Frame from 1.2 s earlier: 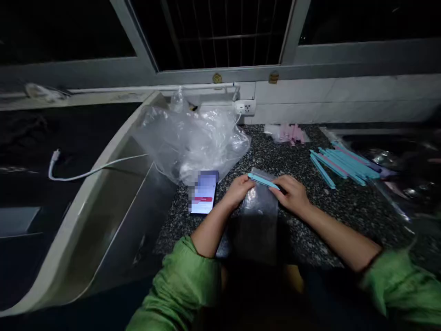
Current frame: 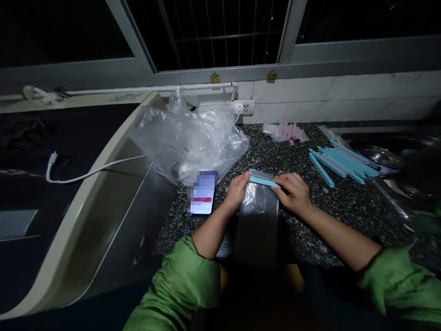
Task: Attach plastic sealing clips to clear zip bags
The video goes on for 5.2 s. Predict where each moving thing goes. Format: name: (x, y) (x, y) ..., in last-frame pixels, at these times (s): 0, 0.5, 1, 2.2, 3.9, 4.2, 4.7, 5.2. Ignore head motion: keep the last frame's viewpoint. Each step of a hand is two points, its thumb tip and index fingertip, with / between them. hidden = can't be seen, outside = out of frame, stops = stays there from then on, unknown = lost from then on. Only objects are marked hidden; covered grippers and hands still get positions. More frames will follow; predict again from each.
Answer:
light blue sealing clip: (265, 182) (265, 182) (264, 182) (266, 180) (275, 177) (269, 177) (273, 174) (280, 173)
small clear zip bag: (258, 213) (259, 213) (259, 213) (257, 211) (250, 209) (242, 208) (245, 206) (246, 206)
left hand: (252, 169)/(252, 183) (250, 171)/(252, 183) (251, 169)/(252, 182) (251, 168)/(251, 182) (236, 164)/(239, 179) (224, 166)/(227, 178) (226, 164)/(227, 178) (227, 164)/(233, 175)
right hand: (272, 185)/(270, 182) (272, 185)/(270, 183) (273, 186)/(270, 183) (275, 183)/(272, 180) (287, 177)/(285, 174) (280, 177)/(278, 175) (287, 175)/(285, 172) (296, 172)/(294, 168)

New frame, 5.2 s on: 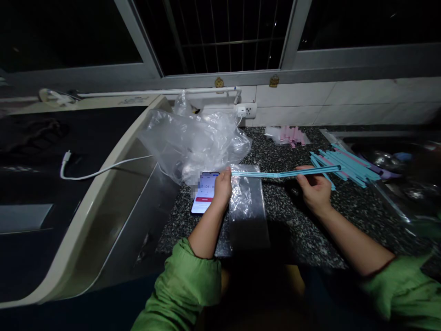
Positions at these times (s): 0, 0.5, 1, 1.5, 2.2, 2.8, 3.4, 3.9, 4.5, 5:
light blue sealing clip: (281, 175) (286, 175) (286, 176) (285, 180) (286, 183) (290, 180) (291, 181) (285, 184) (283, 184) (279, 181)
small clear zip bag: (247, 207) (253, 208) (252, 209) (253, 209) (252, 210) (256, 211) (259, 208) (256, 206) stops
left hand: (229, 165)/(235, 176) (234, 167)/(241, 175) (235, 167)/(241, 178) (238, 168)/(242, 180) (240, 168)/(243, 179) (257, 184)/(254, 181) (258, 182)/(258, 180) (254, 177)/(250, 185) (254, 180)/(251, 185) (249, 178)/(247, 183)
right hand: (297, 174)/(295, 170) (307, 171)/(304, 168) (303, 174)/(301, 170) (292, 179)/(291, 177) (279, 183)/(279, 182) (284, 180)/(285, 179) (283, 179)/(284, 181) (278, 184)/(279, 185) (277, 184)/(278, 185) (281, 184)/(283, 178)

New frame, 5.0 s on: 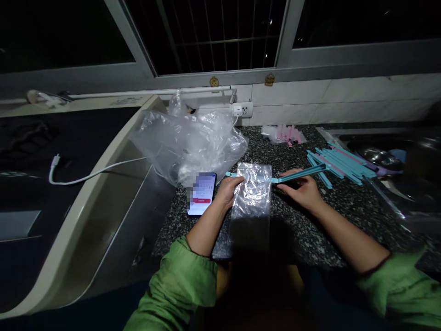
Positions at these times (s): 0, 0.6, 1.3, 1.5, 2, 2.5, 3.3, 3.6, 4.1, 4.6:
light blue sealing clip: (276, 180) (276, 181) (278, 185) (277, 186) (275, 186) (271, 179) (263, 182) (262, 183) (260, 185) (258, 185)
small clear zip bag: (252, 205) (252, 206) (255, 209) (255, 209) (256, 212) (256, 213) (256, 215) stops
left hand: (246, 178)/(244, 183) (247, 179)/(245, 184) (252, 181)/(248, 189) (252, 182)/(248, 189) (254, 183)/(249, 191) (255, 185)/(251, 192) (257, 186)/(252, 193) stops
right hand: (278, 183)/(280, 178) (288, 179)/(289, 175) (286, 180)/(289, 180) (285, 182)/(287, 181) (280, 184)/(281, 182) (277, 187)/(276, 185) (273, 190)/(271, 187) (272, 191)/(270, 188) (270, 193)/(268, 190) (268, 193)/(266, 191)

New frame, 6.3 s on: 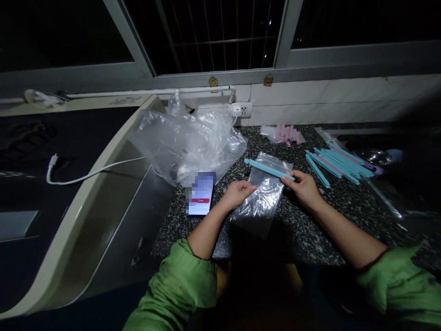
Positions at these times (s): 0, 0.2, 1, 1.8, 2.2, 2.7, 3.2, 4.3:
light blue sealing clip: (269, 170) (271, 168) (254, 172) (242, 167) (236, 164) (253, 172) (256, 171) (288, 131)
small clear zip bag: (263, 194) (263, 192) (255, 198) (245, 195) (244, 191) (251, 198) (256, 197) (273, 137)
left hand: (260, 187)/(250, 195) (260, 186)/(251, 195) (252, 177)/(253, 180) unknown
right hand: (279, 178)/(284, 181) (281, 176)/(285, 179) (268, 189)/(271, 192) (258, 198)/(262, 203) (259, 202)/(263, 207) (273, 181)/(273, 172) (273, 176)/(272, 174) (292, 145)/(296, 144)

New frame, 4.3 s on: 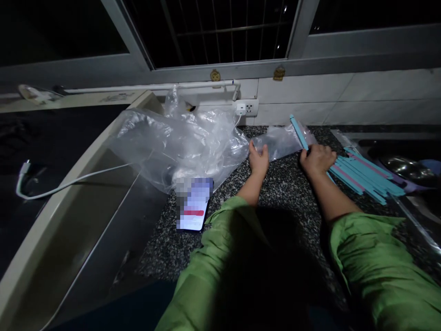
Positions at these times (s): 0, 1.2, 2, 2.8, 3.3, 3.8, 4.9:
large clear bag with white label: hidden hidden (197, 143) (236, 147) (287, 203) (294, 199) (316, 209)
left hand: (266, 145)/(252, 139) (268, 159)/(259, 143) (217, 175)/(204, 161) (231, 172)/(223, 162) (226, 172)/(234, 172) (246, 178)/(242, 170) (238, 176)/(238, 183)
right hand: (304, 150)/(308, 149) (294, 147)/(298, 148) (214, 150)/(212, 139) (288, 135)/(289, 136) (329, 194)/(323, 195) (347, 192)/(346, 190) outside

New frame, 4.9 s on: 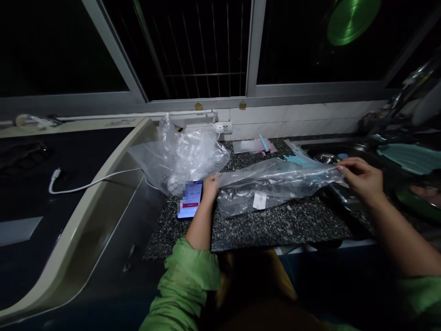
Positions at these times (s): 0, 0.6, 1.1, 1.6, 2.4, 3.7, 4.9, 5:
large clear bag with white label: (273, 184) (279, 156) (260, 207) (262, 208) (259, 218) (278, 226) (273, 220) (276, 223)
left hand: (222, 173)/(223, 179) (214, 152)/(218, 151) (223, 237)/(235, 232) (219, 258)/(234, 247) (234, 191)/(233, 191) (226, 205)/(226, 209) (218, 198)/(218, 202) (218, 199)/(218, 205)
right hand: (336, 167)/(338, 168) (348, 164)/(344, 165) (306, 185)/(303, 180) (330, 193)/(329, 193) (277, 192)/(267, 179) (296, 191)/(299, 195) (300, 179)/(307, 175) (307, 178)/(315, 174)

